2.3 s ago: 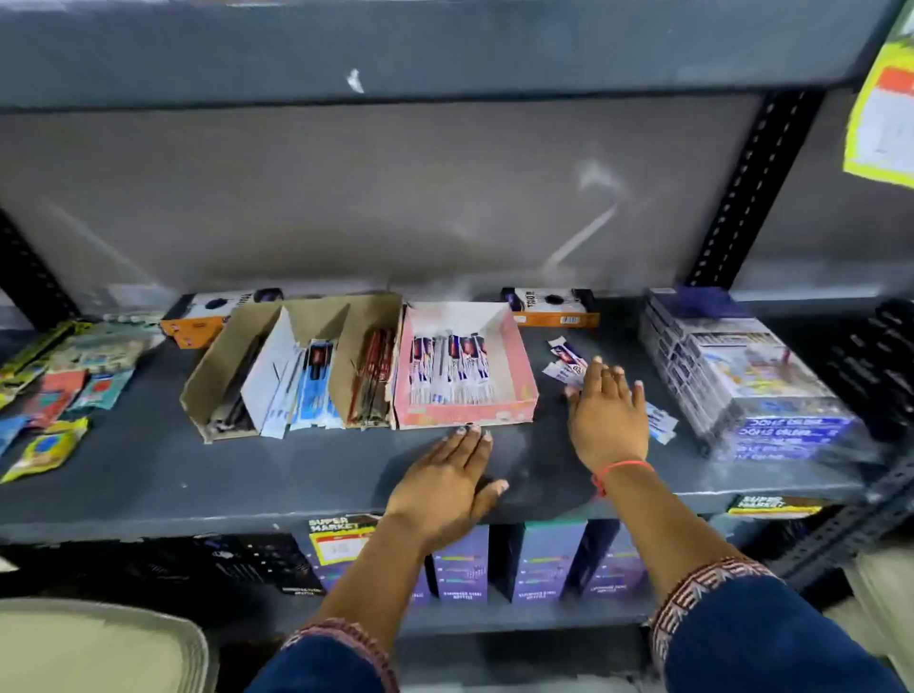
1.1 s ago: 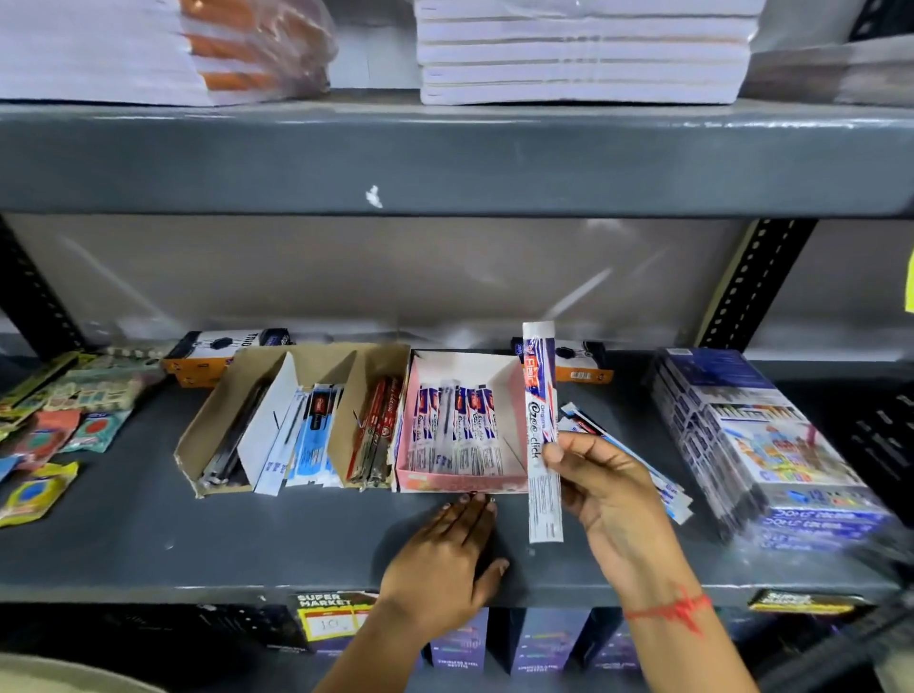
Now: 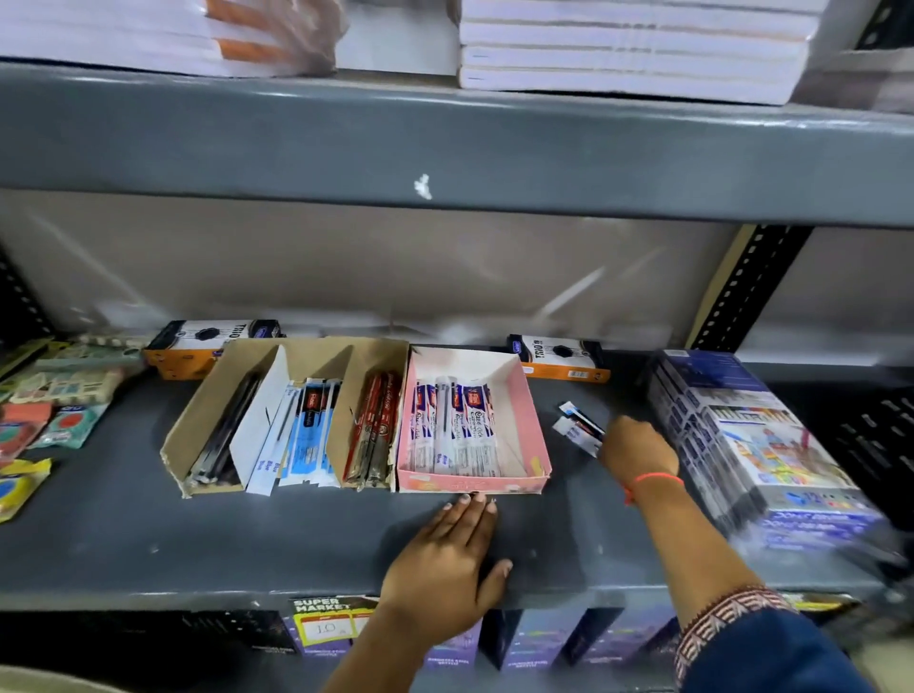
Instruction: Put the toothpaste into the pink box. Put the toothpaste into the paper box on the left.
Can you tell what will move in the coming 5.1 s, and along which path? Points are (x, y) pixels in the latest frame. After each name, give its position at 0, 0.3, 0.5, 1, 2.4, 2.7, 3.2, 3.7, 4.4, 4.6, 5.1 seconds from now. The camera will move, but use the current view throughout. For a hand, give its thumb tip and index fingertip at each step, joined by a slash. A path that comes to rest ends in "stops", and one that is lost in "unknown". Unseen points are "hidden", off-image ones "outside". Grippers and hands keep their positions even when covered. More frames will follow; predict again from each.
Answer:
white and purple slim packet: (588, 443) (599, 449) (593, 425) (557, 451) (507, 431) (499, 431) (502, 406) (510, 424) stops
light blue slim packet: (633, 460) (633, 460) (633, 460) (633, 460) (633, 460) (633, 460) (633, 460) (633, 460) (610, 434) (614, 436) (628, 436)
left hand: (504, 536)/(484, 544) (508, 546)/(499, 481) (509, 548)/(499, 483) (509, 567)/(500, 487) (499, 536)/(483, 538) (497, 535)/(484, 535) (502, 560)/(486, 530) (499, 537)/(484, 533) stops
right hand: (624, 449)/(614, 445) (626, 462)/(616, 457) (610, 452)/(618, 451) (575, 386)/(535, 399) (517, 397)/(512, 394) (514, 405)/(509, 408) (495, 432)/(486, 429) (455, 441)/(462, 409) (633, 456)/(631, 453) (629, 456)/(632, 454) (611, 421)/(635, 441)

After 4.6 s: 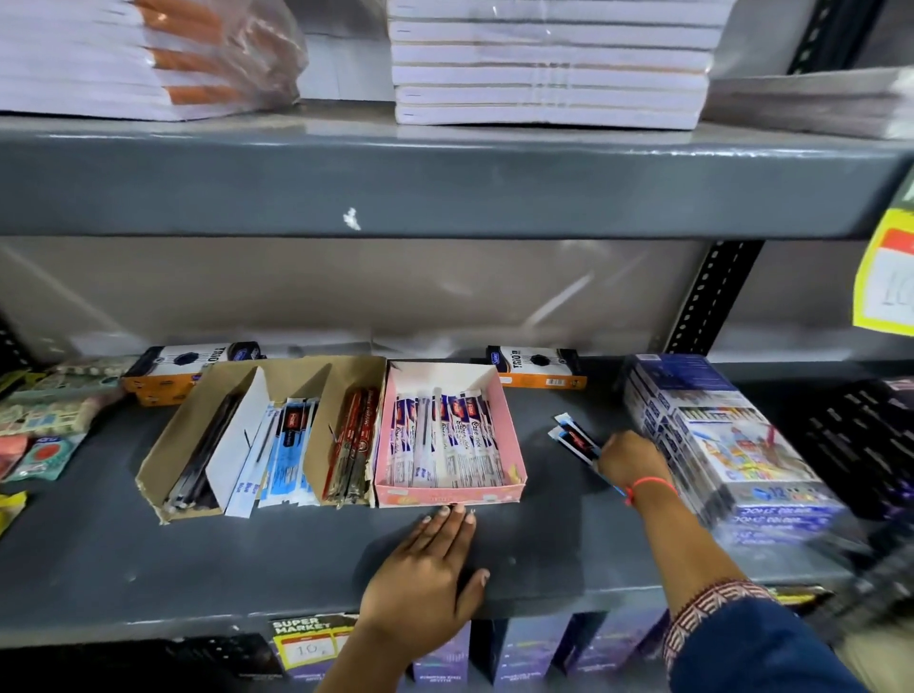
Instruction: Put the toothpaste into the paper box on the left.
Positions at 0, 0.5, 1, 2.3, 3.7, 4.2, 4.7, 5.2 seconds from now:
light blue slim packet: (591, 442) (601, 440) (462, 457) (256, 449) hidden hidden hidden hidden
light blue slim packet: (586, 454) (586, 454) (586, 454) (586, 454) (607, 492) (582, 501) (498, 488) (369, 516)
left hand: (478, 549)/(461, 543) (477, 549)/(461, 547) (480, 570)/(466, 549) (278, 596)/(291, 556) (472, 553)/(462, 561) (485, 587)/(485, 510) (475, 584)/(479, 508) (483, 581)/(481, 514)
right hand: (607, 460)/(610, 458) (586, 426)/(608, 446) (458, 466)/(452, 447) (285, 422)/(297, 424) (588, 459)/(593, 444) (574, 477)/(589, 475) (520, 469)/(520, 463) (439, 493)/(430, 459)

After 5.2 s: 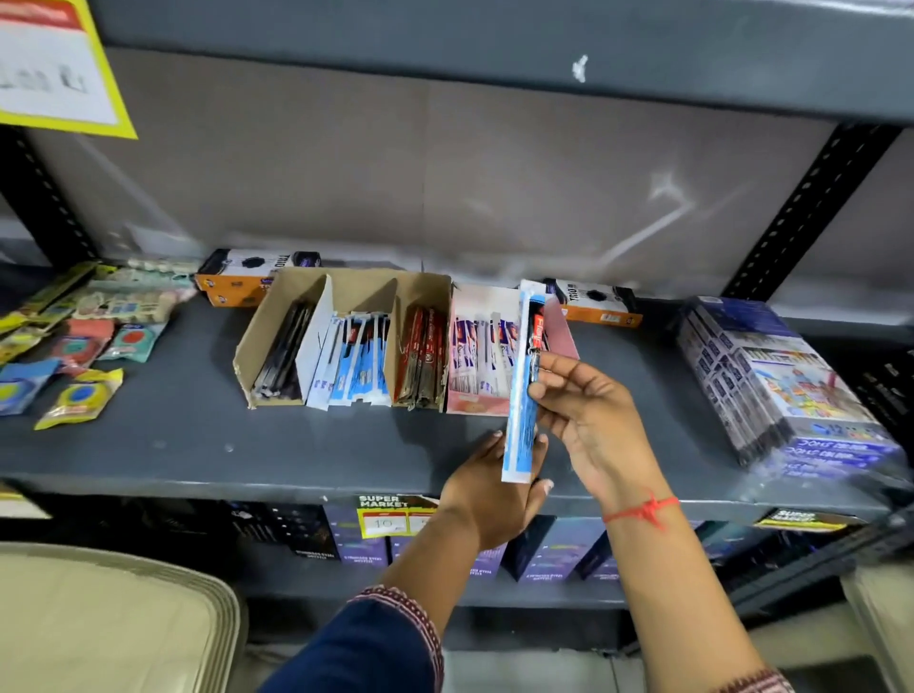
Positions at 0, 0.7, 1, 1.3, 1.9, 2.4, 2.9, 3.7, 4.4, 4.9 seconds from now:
light blue slim packet: (524, 381) (330, 350) (333, 359) (341, 361) hidden hidden hidden hidden hidden hidden
left hand: (552, 479)/(542, 427) (371, 453)/(370, 454) (300, 453)/(308, 437) (300, 451)/(309, 432) (310, 461)/(310, 446) (305, 449)/(308, 434) (288, 455)/(276, 433) stops
right hand: (527, 395)/(525, 362) (376, 349)/(342, 341) (353, 321)/(356, 322) (369, 333)/(373, 335) (308, 396)/(324, 365) (320, 408)/(330, 371) (302, 409)/(330, 371) (340, 382)/(334, 369) (336, 398)/(348, 358) (324, 393)/(360, 355)

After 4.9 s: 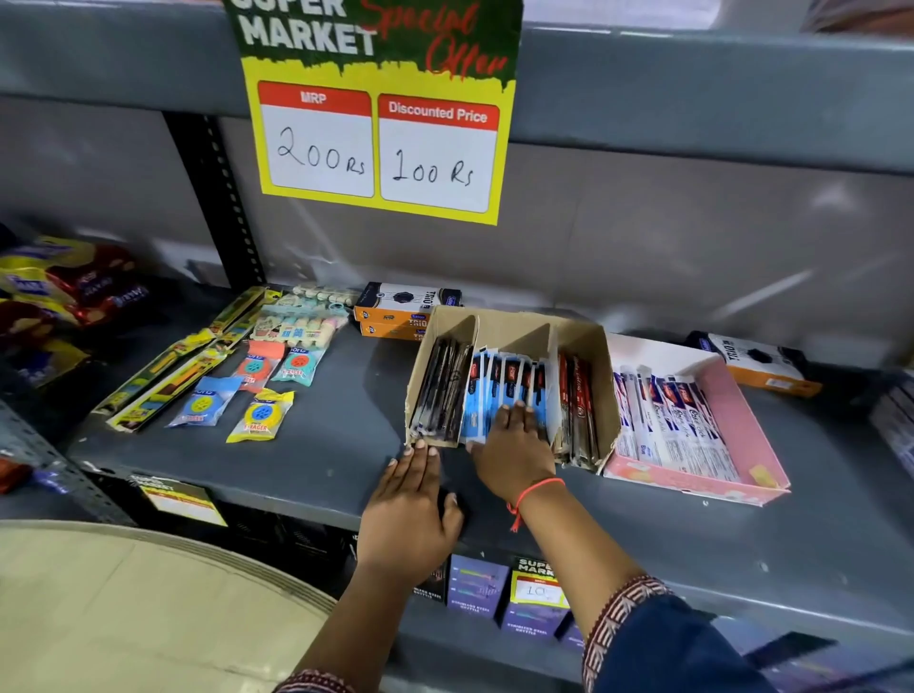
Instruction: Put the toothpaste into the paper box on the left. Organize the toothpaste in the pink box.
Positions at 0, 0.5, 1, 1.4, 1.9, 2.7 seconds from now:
left hand: (446, 501)/(424, 474) (445, 505)/(424, 481) (525, 509)/(489, 474) (646, 524)/(597, 532) (674, 546)/(612, 482) (677, 551)/(616, 480)
right hand: (477, 438)/(508, 400) (481, 448)/(514, 400) (640, 438)/(652, 437) (669, 439)/(663, 422) (666, 445)/(662, 443) (653, 433)/(647, 427)

